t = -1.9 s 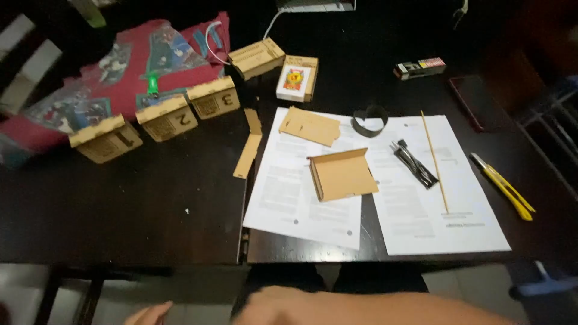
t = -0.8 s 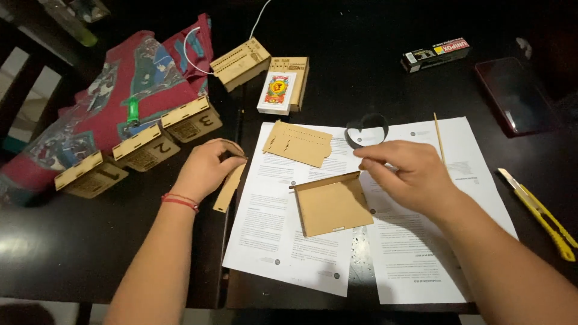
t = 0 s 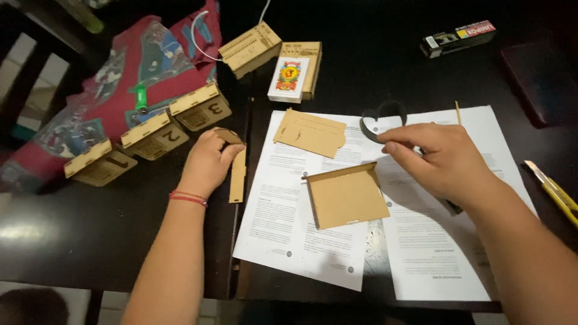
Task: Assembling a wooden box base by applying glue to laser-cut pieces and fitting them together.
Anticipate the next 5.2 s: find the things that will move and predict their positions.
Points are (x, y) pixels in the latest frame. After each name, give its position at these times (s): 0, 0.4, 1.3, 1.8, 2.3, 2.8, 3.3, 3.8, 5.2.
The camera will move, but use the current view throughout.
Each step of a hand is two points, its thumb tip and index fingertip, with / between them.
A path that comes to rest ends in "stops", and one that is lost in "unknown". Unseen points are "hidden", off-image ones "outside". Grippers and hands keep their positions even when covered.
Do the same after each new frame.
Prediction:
short wooden side panel with tabs: (229, 136) (227, 136) (325, 147) (322, 143) (334, 154) (344, 163) (347, 167) (348, 170) (350, 172)
black Unipox glue tube: (451, 206) (451, 206) (451, 206) (440, 158) (411, 142) (422, 157) (405, 172) (405, 175) (410, 174)
left hand: (240, 146)/(240, 145) (237, 145)/(241, 144) (336, 156)/(326, 167) (319, 146)/(317, 160) (328, 151)/(326, 160) (337, 159)/(331, 170) (340, 163)/(333, 177) (341, 166)/(335, 179) (342, 167)/(336, 183)
right hand: (392, 147)/(381, 140) (391, 149)/(380, 142) (457, 146)/(466, 143) (438, 170)/(459, 169) (442, 164)/(415, 132) (407, 173)/(404, 152) (385, 186)/(389, 162) (386, 189)/(390, 165) (396, 188)/(396, 164)

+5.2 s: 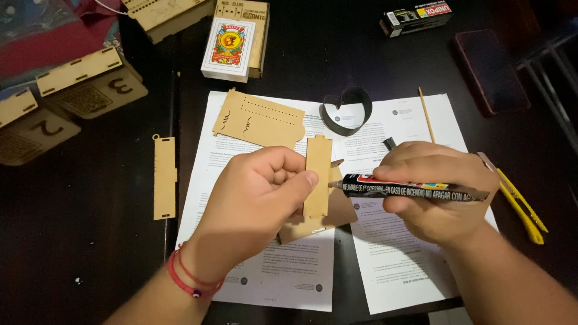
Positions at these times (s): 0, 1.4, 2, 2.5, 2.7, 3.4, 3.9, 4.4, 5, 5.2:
short wooden side panel with tabs: (318, 177) (322, 180) (323, 181) (323, 180) (324, 181) (330, 181) (337, 198) (336, 202) (338, 205) (338, 206)
black Unipox glue tube: (408, 190) (417, 178) (418, 184) (418, 181) (427, 180) (471, 151) (460, 180) (444, 177) (448, 185) (449, 177)
left hand: (311, 175)/(306, 197) (315, 178)/(307, 198) (316, 178)/(309, 198) (317, 178)/(309, 197) (318, 179)/(311, 199) (325, 187)/(328, 187) (324, 202)/(325, 206) (318, 210)/(326, 203) (316, 218)/(331, 210) (316, 222)/(330, 211)
right hand: (386, 205)/(381, 170) (399, 193)/(392, 162) (398, 198)/(392, 167) (401, 195)/(392, 166) (409, 195)/(395, 166) (477, 158)/(436, 143) (449, 189)/(421, 169) (427, 188)/(411, 166) (434, 196)/(412, 172) (437, 189)/(413, 167)

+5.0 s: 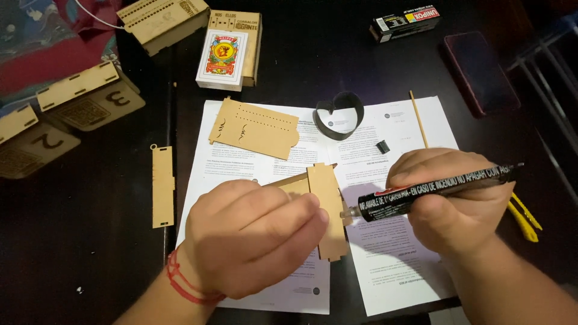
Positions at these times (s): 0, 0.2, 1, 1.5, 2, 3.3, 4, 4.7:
short wooden side panel with tabs: (328, 212) (328, 213) (329, 216) (330, 217) (330, 218) (318, 194) (316, 200) (324, 204)
black Unipox glue tube: (433, 190) (435, 182) (437, 182) (446, 178) (439, 195) (455, 145) (468, 176) (417, 131)
left hand: (307, 226)/(321, 217) (307, 229)/(321, 218) (301, 238)/(322, 220) (304, 239)/(324, 221) (303, 235)/(321, 222) (310, 178)/(325, 194) (309, 180)/(329, 193) (304, 198)/(304, 213)
right hand: (420, 201)/(400, 178) (423, 194)/(402, 172) (425, 193)/(404, 172) (435, 186)/(410, 169) (430, 208)/(404, 187) (453, 154)/(436, 127) (467, 167)/(445, 159) (398, 134)/(391, 130)

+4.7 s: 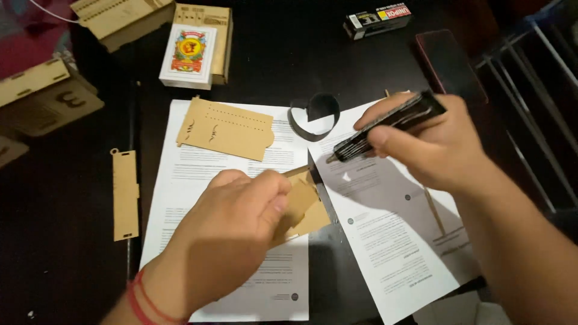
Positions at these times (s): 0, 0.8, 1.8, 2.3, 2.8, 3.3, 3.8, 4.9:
short wooden side panel with tabs: (298, 204) (318, 228) stops
black Unipox glue tube: (388, 126) (358, 169) (353, 167) (355, 168) (353, 167) (348, 171) (348, 176) (350, 178)
left hand: (278, 199)/(278, 214) (283, 242)/(298, 227) (282, 235)/(298, 223) (277, 234)/(300, 223) (279, 237)/(302, 219) (273, 237)/(295, 229) (283, 228)/(300, 223) (279, 230)/(297, 227)
right hand: (370, 129)/(363, 126) (344, 173)/(335, 164) (342, 171)/(334, 161) (344, 172)/(335, 163) (342, 170)/(334, 161) (340, 177)/(333, 165) (341, 182)/(334, 167) (341, 185)/(334, 168)

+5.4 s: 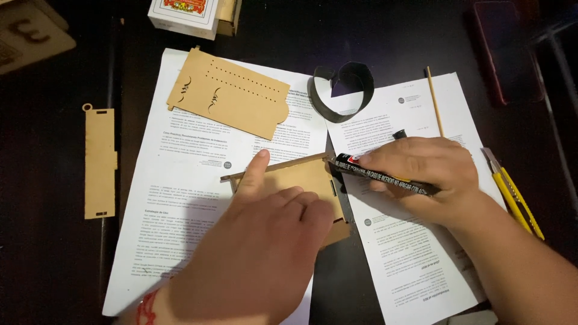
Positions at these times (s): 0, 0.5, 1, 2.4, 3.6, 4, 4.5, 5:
black Unipox glue tube: (383, 175) (382, 176) (382, 170) (480, 164) (483, 160) (469, 168) (549, 107) (489, 165)
left hand: (287, 231)/(309, 228) (291, 227)/(313, 226) (290, 227)/(312, 225) (298, 229)/(308, 223) (284, 230)/(293, 237) (268, 237)/(292, 244) (257, 241)/(280, 251) (275, 243)/(289, 244)
right hand: (370, 180)/(364, 162) (371, 183)/(365, 163) (371, 178)/(364, 159) (506, 185)/(475, 138) (490, 181)/(493, 135) (542, 215)/(485, 163) outside/(568, 133) (497, 162)/(468, 152)

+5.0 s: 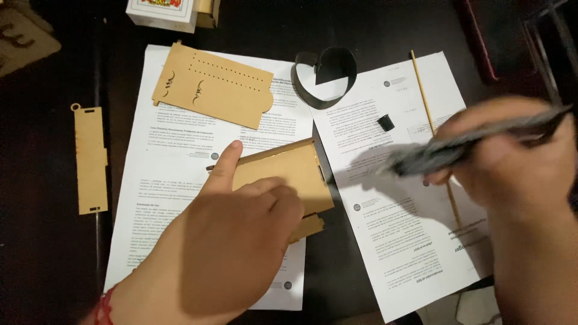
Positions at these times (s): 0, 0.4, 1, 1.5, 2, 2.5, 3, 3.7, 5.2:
short wooden side panel with tabs: (307, 227) (307, 227) (307, 227) (307, 227) (307, 227) (307, 227) (307, 227) (307, 227) (323, 314)
black Unipox glue tube: (474, 143) (385, 174) (380, 173) (380, 173) (383, 179) (384, 184) (382, 168) (390, 174) outside
left hand: (262, 230)/(276, 231) (258, 236)/(268, 233) (259, 239)/(279, 213) (259, 244)/(279, 216) (261, 238)/(283, 229) (251, 235)/(270, 241) (258, 233)/(270, 243) (257, 232)/(272, 241) (299, 265)/outside
right hand: (480, 140)/(454, 131) (379, 179)/(370, 162) (373, 182)/(364, 165) (374, 178)/(365, 162) (378, 186)/(369, 168) (378, 191)/(368, 175) (378, 174)/(370, 156) (384, 180)/(375, 164) outside

